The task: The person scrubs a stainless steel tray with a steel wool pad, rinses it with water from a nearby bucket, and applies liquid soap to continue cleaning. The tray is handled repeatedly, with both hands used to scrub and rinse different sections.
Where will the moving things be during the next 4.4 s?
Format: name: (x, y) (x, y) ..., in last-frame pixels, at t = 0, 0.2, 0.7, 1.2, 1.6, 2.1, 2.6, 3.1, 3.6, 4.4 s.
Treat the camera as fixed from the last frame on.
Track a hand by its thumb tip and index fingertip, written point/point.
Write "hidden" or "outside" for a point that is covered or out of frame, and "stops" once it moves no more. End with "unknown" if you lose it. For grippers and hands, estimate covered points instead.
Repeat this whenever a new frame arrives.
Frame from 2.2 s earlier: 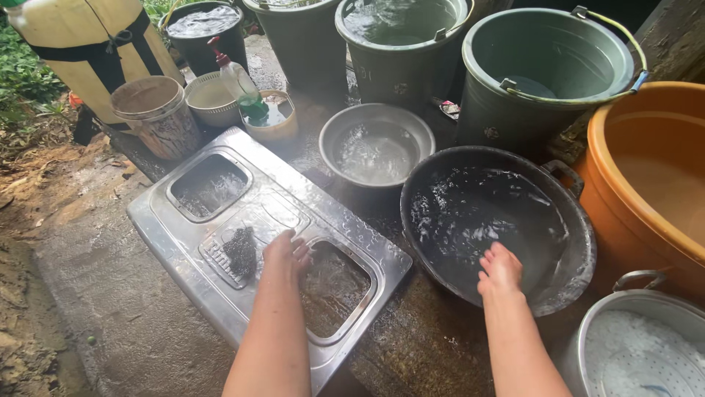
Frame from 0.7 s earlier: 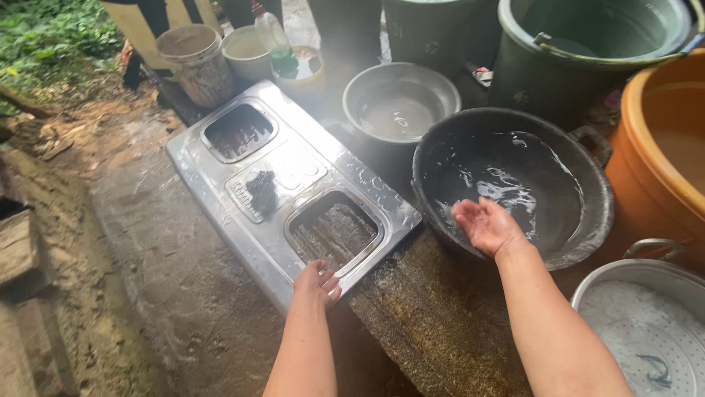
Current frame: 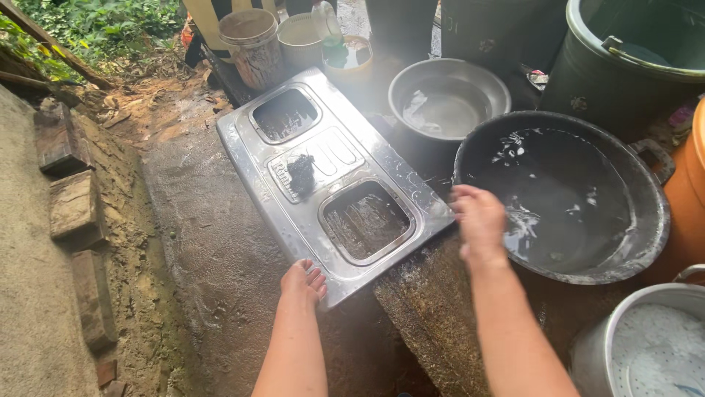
stainless steel stove-top tray: (322, 169) (309, 164) (313, 170) (305, 168) (301, 171) (314, 166) stops
steel wool pad: (301, 175) (301, 175) (301, 175) (301, 175) (301, 175) (294, 170) (287, 165) (283, 149) (266, 152) hidden
left hand: (304, 261)/(310, 262) (314, 252)/(321, 253) (333, 228)/(338, 229) (253, 197)/(263, 195) (193, 219)/(207, 218) (199, 186)/(210, 188) (243, 159)/(249, 163) (251, 149)/(263, 132) (260, 150)/(272, 125) (268, 150)/(275, 125)
right hand: (461, 203)/(457, 190) (501, 207)/(500, 203) (418, 178)/(405, 185) (350, 198)/(346, 192) (293, 227)/(302, 217) (278, 195)/(296, 182) (276, 183)/(281, 160) (274, 158)/(278, 143) (255, 159)/(262, 143) (278, 149)/(286, 134)

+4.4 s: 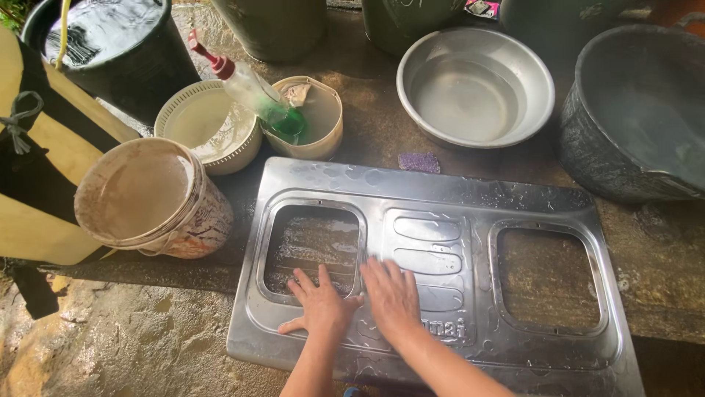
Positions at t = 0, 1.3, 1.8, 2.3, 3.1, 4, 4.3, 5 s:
steel wool pad: hidden (256, 291) (242, 280) (265, 197) (383, 216) (397, 226) (401, 229) (408, 207)
left hand: (363, 303)/(320, 265) (248, 287)/(246, 284) (245, 294)/(241, 249) (250, 302)/(238, 250) (251, 302)/(242, 251) (277, 244)/(256, 212) stops
right hand: (376, 290)/(366, 264) (257, 319)/(247, 289) (238, 303)/(232, 275) (252, 218)/(250, 197) (371, 234)/(372, 218) (304, 215)/(303, 210) (400, 244)/(393, 225) (398, 223)/(401, 203)

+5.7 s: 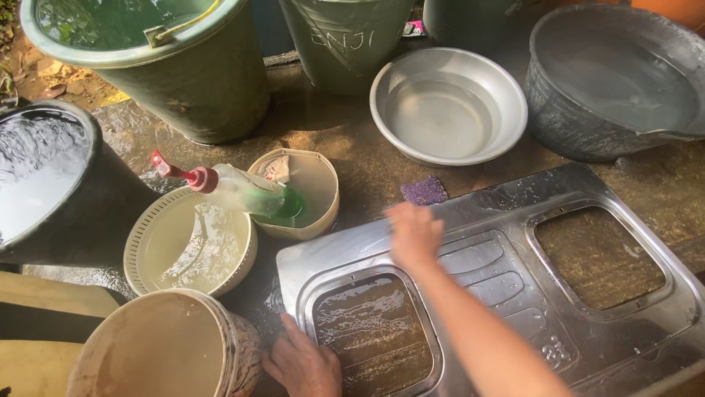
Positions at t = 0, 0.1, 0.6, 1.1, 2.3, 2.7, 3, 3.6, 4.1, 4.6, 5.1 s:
steel wool pad: (436, 214) (435, 211) (416, 214) (397, 217) (452, 338) hidden hidden hidden (459, 373) hidden hidden
left hand: (319, 349)/(282, 318) (315, 347)/(279, 318) (338, 338)/(281, 314) (316, 344)/(280, 316) (324, 342)/(287, 314) stops
right hand: (400, 224)/(386, 213) (431, 226)/(435, 200) (285, 285)/(274, 272) (392, 234)/(386, 212) (464, 368)/(449, 338) (447, 332)/(429, 303) (461, 371)/(448, 342) (483, 346)/(470, 316) outside/(456, 369) (443, 324)/(426, 293) (443, 319)/(426, 289)

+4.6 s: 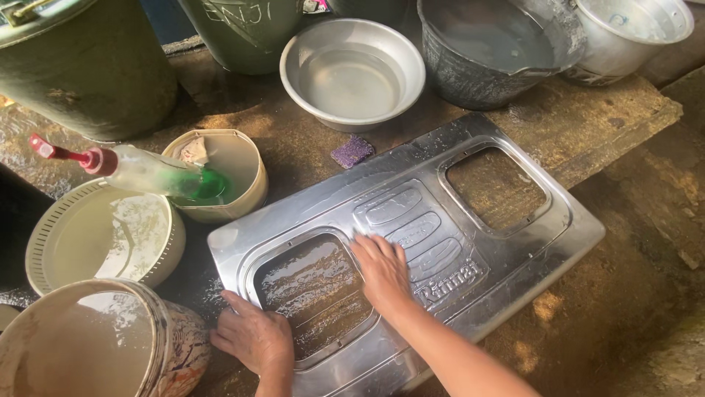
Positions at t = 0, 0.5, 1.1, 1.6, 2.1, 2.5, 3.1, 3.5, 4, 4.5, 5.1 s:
stainless steel stove-top tray: (419, 240) (419, 240) (419, 240) (419, 240) (419, 240) (419, 240) (419, 240) (420, 234) (426, 243) (491, 267) outside
steel wool pad: hidden hidden hidden (469, 231) (457, 203) (449, 183) (438, 155) (459, 193) (477, 206) (547, 206) outside
left hand: (266, 316)/(221, 293) (269, 314)/(223, 289) (268, 315)/(235, 280) (268, 317)/(237, 281) (326, 296)/(289, 265) (373, 275)/(344, 248) (382, 274)/(347, 254) (371, 265)/(330, 251) (346, 249)/(343, 269) (392, 231)/(375, 238) (594, 172)/(515, 185)
right hand: (374, 270)/(355, 245) (374, 266)/(356, 242) (393, 320)/(381, 289) (466, 251)/(467, 228) (420, 303)/(411, 272) (438, 234)/(426, 210) (443, 169)/(435, 148) (463, 202)/(462, 186) (474, 210)/(469, 195) (546, 211)/(543, 186) outside

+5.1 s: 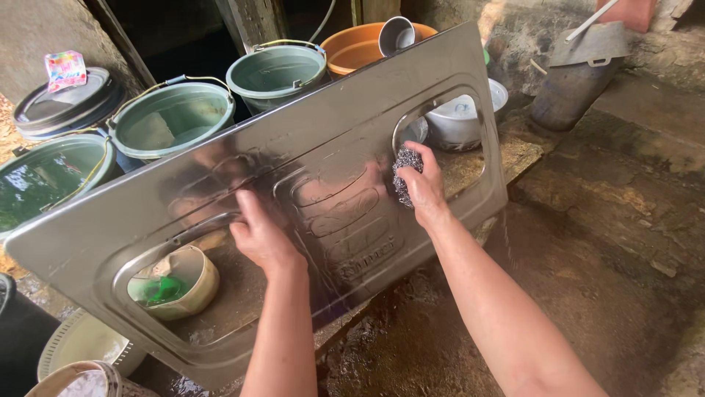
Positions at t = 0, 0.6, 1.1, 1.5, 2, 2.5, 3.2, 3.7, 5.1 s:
stainless steel stove-top tray: (333, 215) (317, 231) (306, 240) (304, 246) (325, 269) (330, 286) (341, 298) (332, 288) (324, 286)
steel wool pad: (407, 174) (391, 206) (374, 213) (375, 221) (382, 271) (399, 297) (419, 336) (404, 327) hidden
left hand: (241, 194)/(260, 209) (175, 292)/(194, 247) (191, 323)/(195, 276) (196, 333)/(230, 297) (239, 315)/(249, 320) (236, 351)/(240, 335) outside/(278, 385) outside/(278, 396) (342, 290)/(325, 272)
right hand: (400, 173)/(405, 146) (390, 197)/(391, 180) (372, 209)/(373, 189) (374, 218)/(376, 198) (384, 249)/(376, 246) (411, 259)/(401, 268) (413, 316)/(414, 311) (400, 309)/(399, 307) (378, 281)/(369, 257)

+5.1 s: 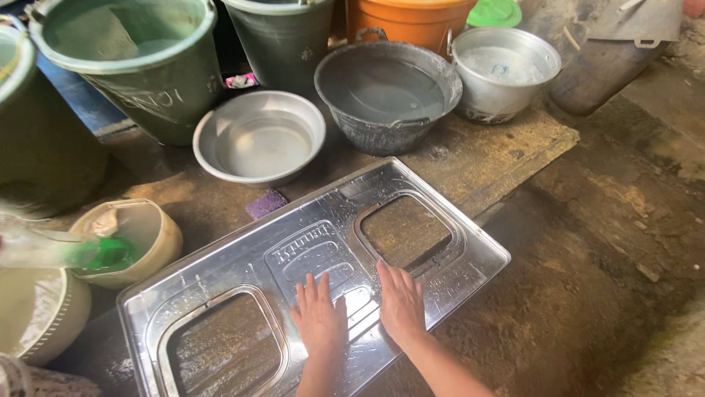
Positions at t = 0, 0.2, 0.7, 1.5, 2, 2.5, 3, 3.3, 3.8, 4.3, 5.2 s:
steel wool pad: hidden hidden hidden hidden hidden hidden hidden hidden hidden (411, 209) (407, 193)
left hand: (342, 301)/(322, 274) (339, 284)/(316, 262) (340, 265)/(310, 247) (342, 268)/(311, 251) (341, 271)/(310, 259) stops
right hand: (391, 295)/(382, 264) (394, 308)/(386, 279) (354, 250)/(347, 230) (350, 238)/(343, 223) (387, 192)/(384, 188) (380, 202)/(374, 198) (372, 206)/(366, 206) (385, 201)/(378, 199) (379, 207)/(370, 201) (421, 218)/(411, 204) (416, 197)/(406, 189)

